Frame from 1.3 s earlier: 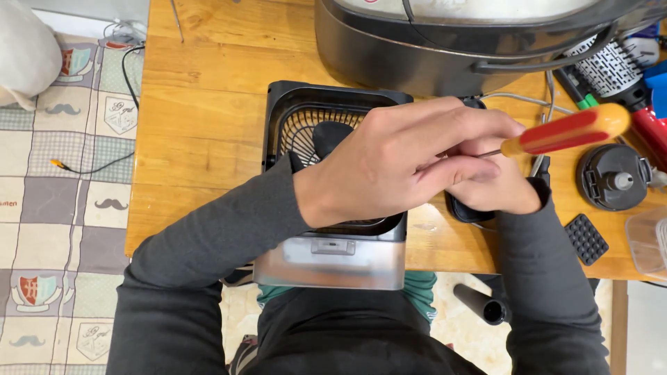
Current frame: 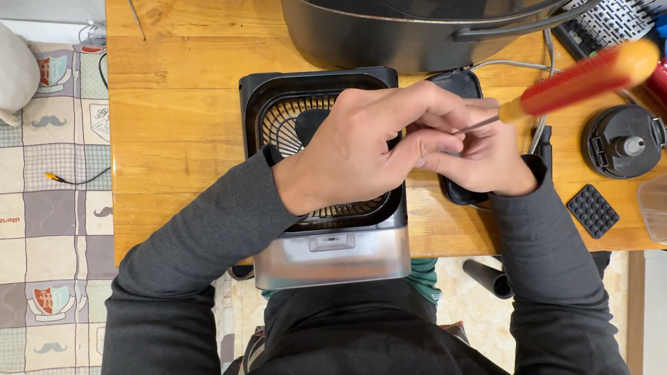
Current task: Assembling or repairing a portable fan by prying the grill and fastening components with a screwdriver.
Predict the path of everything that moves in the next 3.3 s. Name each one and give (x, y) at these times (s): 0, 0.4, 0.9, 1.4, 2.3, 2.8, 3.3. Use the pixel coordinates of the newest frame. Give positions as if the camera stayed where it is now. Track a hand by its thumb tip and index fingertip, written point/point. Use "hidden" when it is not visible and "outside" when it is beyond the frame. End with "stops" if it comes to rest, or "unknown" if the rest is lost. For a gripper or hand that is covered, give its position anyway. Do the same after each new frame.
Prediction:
red and yellow screwdriver: (542, 98) (537, 85) (544, 105) (545, 85) (546, 94) (539, 89) (537, 101)
left hand: (436, 129)/(464, 123) (434, 126)/(473, 113) (445, 135)/(455, 130) (456, 147)/(472, 119) (433, 127)/(457, 124) (460, 146)/(452, 130) (449, 139)/(447, 141)
right hand: (413, 156)/(446, 153) (420, 152)/(434, 153) (411, 156)/(431, 150) (420, 146)/(425, 149) (413, 157)/(449, 152) (417, 145)/(426, 151) (412, 147)/(425, 150)

